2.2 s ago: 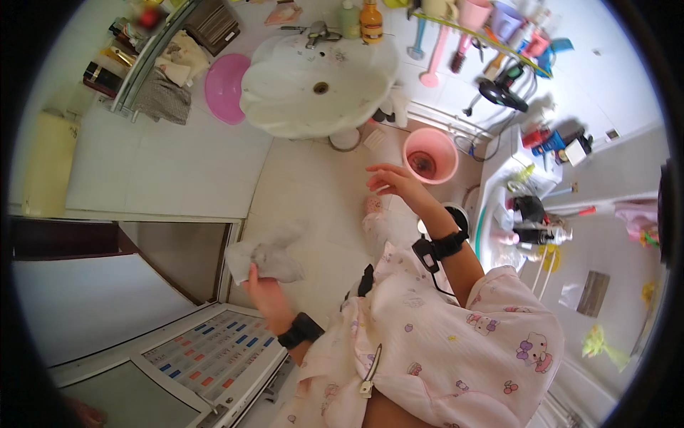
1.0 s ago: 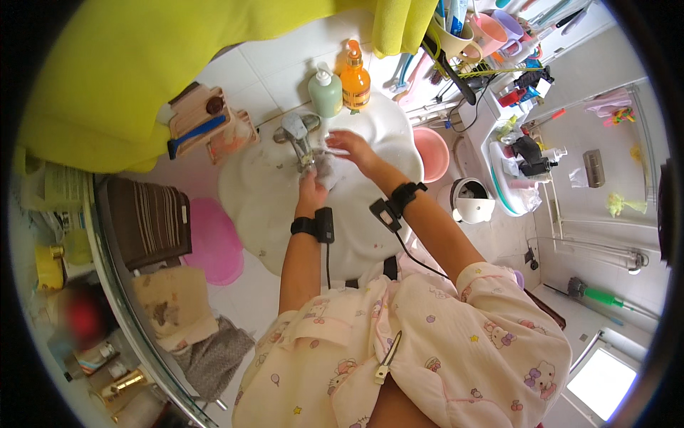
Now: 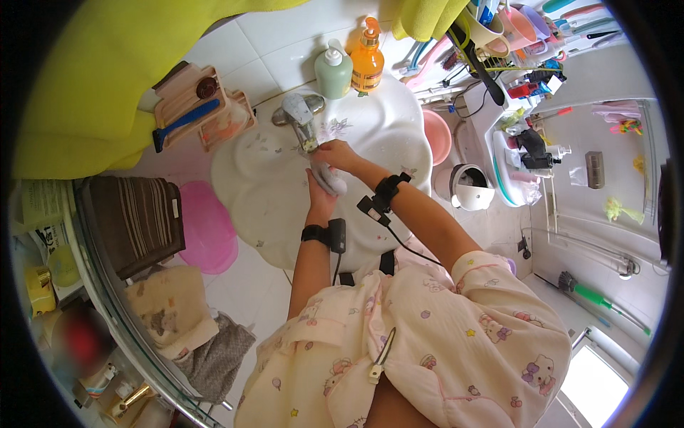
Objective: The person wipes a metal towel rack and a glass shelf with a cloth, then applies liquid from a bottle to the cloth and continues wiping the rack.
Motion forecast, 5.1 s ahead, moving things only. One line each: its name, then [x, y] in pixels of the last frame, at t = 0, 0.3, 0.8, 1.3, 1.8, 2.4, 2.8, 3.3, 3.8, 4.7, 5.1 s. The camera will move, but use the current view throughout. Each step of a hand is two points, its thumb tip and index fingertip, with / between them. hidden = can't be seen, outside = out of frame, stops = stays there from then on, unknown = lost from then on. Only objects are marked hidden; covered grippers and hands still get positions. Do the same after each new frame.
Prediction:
light grey cleaning cloth: [328, 178] [318, 173] [322, 168] [328, 173] [320, 168] [334, 166] [334, 163] [333, 178] [318, 180] [307, 196] [320, 187]
left hand: [305, 166]/[325, 158] [316, 165]/[326, 164] [327, 179]/[321, 166] [337, 185]/[331, 174] [315, 184]/[310, 179] [312, 164]/[311, 167] [326, 159]/[323, 156] [319, 177]/[315, 183] [310, 188]/[302, 177] [301, 190]/[309, 191] [325, 208]/[325, 196]
right hand: [315, 157]/[321, 163] [337, 196]/[333, 192] [329, 182]/[327, 176] [333, 190]/[332, 167] [318, 183]/[319, 180] [363, 145]/[356, 144] [334, 174]/[329, 158] [340, 134]/[330, 118] [332, 177]/[318, 145] [323, 219]/[310, 212] [323, 194]/[314, 181]

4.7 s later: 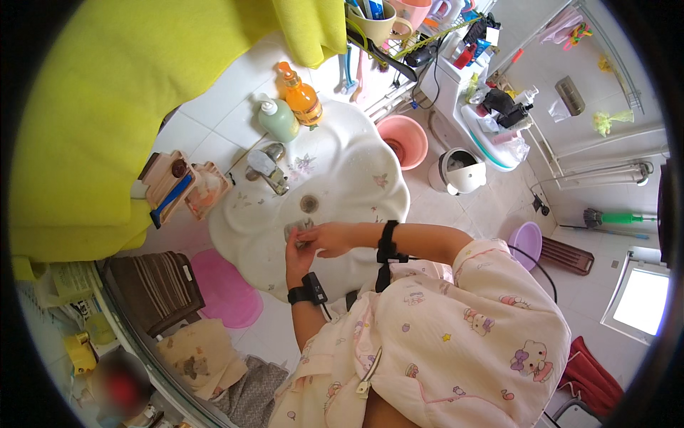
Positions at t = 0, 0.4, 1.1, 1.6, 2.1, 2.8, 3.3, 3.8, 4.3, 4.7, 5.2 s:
light grey cleaning cloth: [298, 232] [308, 221] [303, 237] [316, 240] [464, 204] [553, 202] [599, 191] [619, 140] [625, 102] [607, 73] [608, 73]
pale yellow rectangular box: hidden hidden hidden hidden hidden [625, 87] [625, 87] [625, 87] [619, 81] [588, 68] [581, 64]
left hand: [292, 229]/[300, 228] [319, 239]/[316, 228] [300, 221]/[297, 223] [324, 253]/[299, 234] [457, 196]/[456, 190] [552, 170]/[548, 172] [579, 154]/[578, 147] [622, 94]/[623, 82] [615, 89]/[617, 80] [586, 78]/[585, 68] [579, 74]/[578, 65]
right hand: [318, 248]/[304, 245] [313, 227]/[301, 218] [305, 250]/[315, 242] [349, 245]/[338, 228] [479, 200]/[462, 197] [556, 224]/[559, 220] [604, 187]/[601, 181] [620, 145]/[621, 141] [619, 97]/[624, 93] [599, 58]/[601, 60] [600, 59]/[602, 58]

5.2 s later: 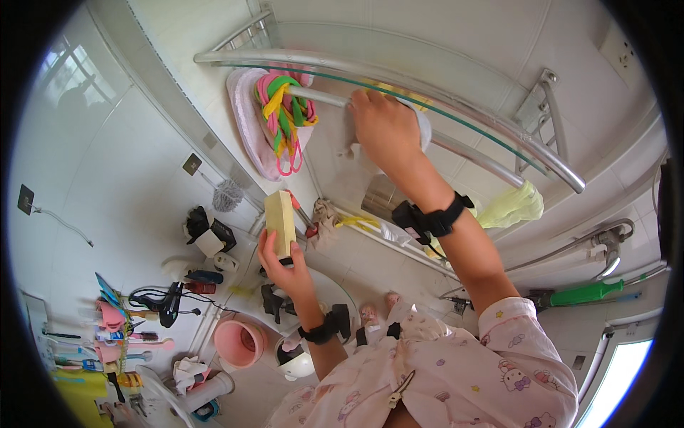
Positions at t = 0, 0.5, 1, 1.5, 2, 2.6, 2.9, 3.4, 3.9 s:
light grey cleaning cloth: [406, 128] [391, 119] [359, 109] [493, 193] [492, 262] [510, 192] [503, 168] [524, 187] [409, 121]
pale yellow rectangular box: [280, 224] [265, 237] [283, 248] [404, 165] [483, 144] hidden hidden hidden [468, 129]
left hand: [292, 245]/[274, 234] [278, 258]/[261, 247] [294, 270]/[277, 257] [406, 204]/[396, 174] [500, 164]/[496, 129] [415, 182]/[418, 166] [375, 181]/[374, 166] [402, 195]/[401, 177] [332, 205]/[332, 192]
right hand: [359, 116]/[363, 108] [348, 111]/[341, 98] [323, 108]/[318, 86] [471, 210]/[476, 194] [478, 267]/[492, 261] [491, 189]/[501, 157] [473, 152]/[492, 113] [504, 161]/[506, 142] [362, 108]/[358, 91]

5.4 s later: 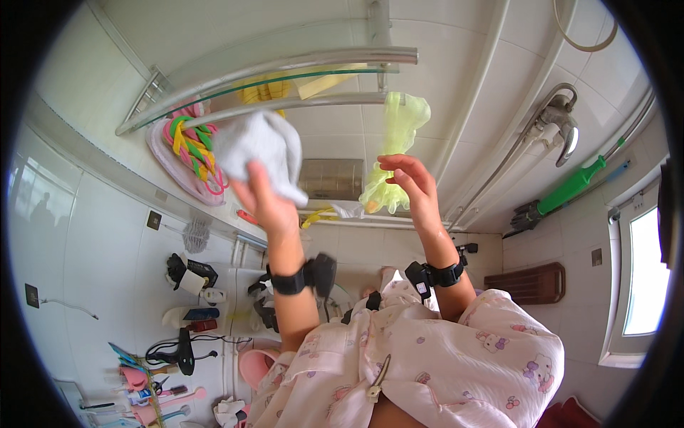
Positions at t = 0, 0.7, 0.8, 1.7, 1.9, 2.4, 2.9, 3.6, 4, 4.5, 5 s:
light grey cleaning cloth: [260, 153] [320, 119] [341, 108] [188, 128] [173, 135] [133, 148] [131, 145] [145, 149] [149, 143] [153, 144] [145, 194]
left hand: [251, 168]/[236, 147] [369, 111]/[363, 116] [391, 118]/[380, 107] [198, 119]/[189, 113] [176, 125]/[170, 120] [144, 139]/[139, 133] [150, 131]/[136, 129] [140, 139]/[138, 131] [146, 135]/[143, 124] [150, 134]/[147, 121] [126, 206]/[112, 197]
right hand: [395, 170]/[386, 159] [443, 149]/[434, 139] [441, 149]/[432, 139] [319, 156]/[307, 149] [313, 158]/[301, 152] [336, 146]/[325, 140] [301, 139]/[285, 134] [297, 150]/[286, 147] [310, 154]/[300, 152] [332, 153]/[322, 149] [328, 175]/[318, 175]

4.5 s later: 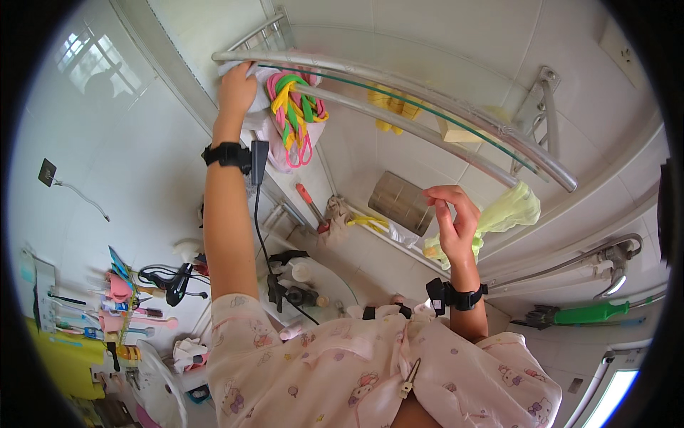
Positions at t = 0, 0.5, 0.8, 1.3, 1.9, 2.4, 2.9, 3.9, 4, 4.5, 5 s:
light grey cleaning cloth: [248, 86] [222, 138] [215, 216] [342, 284] [393, 305] [515, 273] [491, 170] [546, 230] [527, 193] [548, 203] [545, 218]
pale yellow rectangular box: [468, 126] [468, 126] [468, 126] [468, 126] [468, 126] [468, 126] [445, 122] [460, 130] stops
left hand: [249, 74]/[252, 59] [195, 143]/[182, 123] [181, 219]/[198, 185] [310, 268]/[311, 258] [369, 279]/[351, 288] [431, 136]/[411, 100] [445, 137]/[424, 103] [468, 188]/[476, 160] [476, 188]/[486, 165] [462, 189]/[469, 172] [512, 174]/[526, 163]
right hand: [438, 200]/[432, 193] [427, 223]/[419, 218] [366, 231]/[355, 207] [362, 265]/[362, 254] [411, 300]/[416, 294] [508, 292]/[528, 269] [464, 194]/[465, 173] [528, 231]/[534, 221] [514, 197]/[519, 187] [537, 203]/[540, 204] [549, 206]/[563, 196]

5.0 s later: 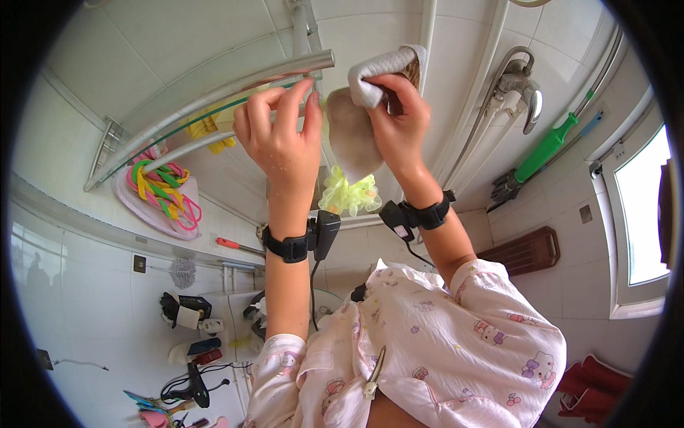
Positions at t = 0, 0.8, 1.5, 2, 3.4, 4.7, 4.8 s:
light grey cleaning cloth: [369, 107] [329, 92] [356, 146] [346, 117] [339, 188] [210, 147] [239, 135]
left hand: [301, 102]/[298, 84] [271, 148]/[259, 127] [277, 183]/[272, 166] [275, 134]/[249, 107] [329, 228]/[351, 188] [246, 112]/[246, 120] [273, 111]/[267, 102]
right hand: [367, 95]/[365, 76] [321, 81]/[328, 71] [374, 123]/[364, 102] [342, 97]/[339, 71] [372, 166]/[335, 154] [317, 63]/[304, 43] [319, 63]/[303, 45]

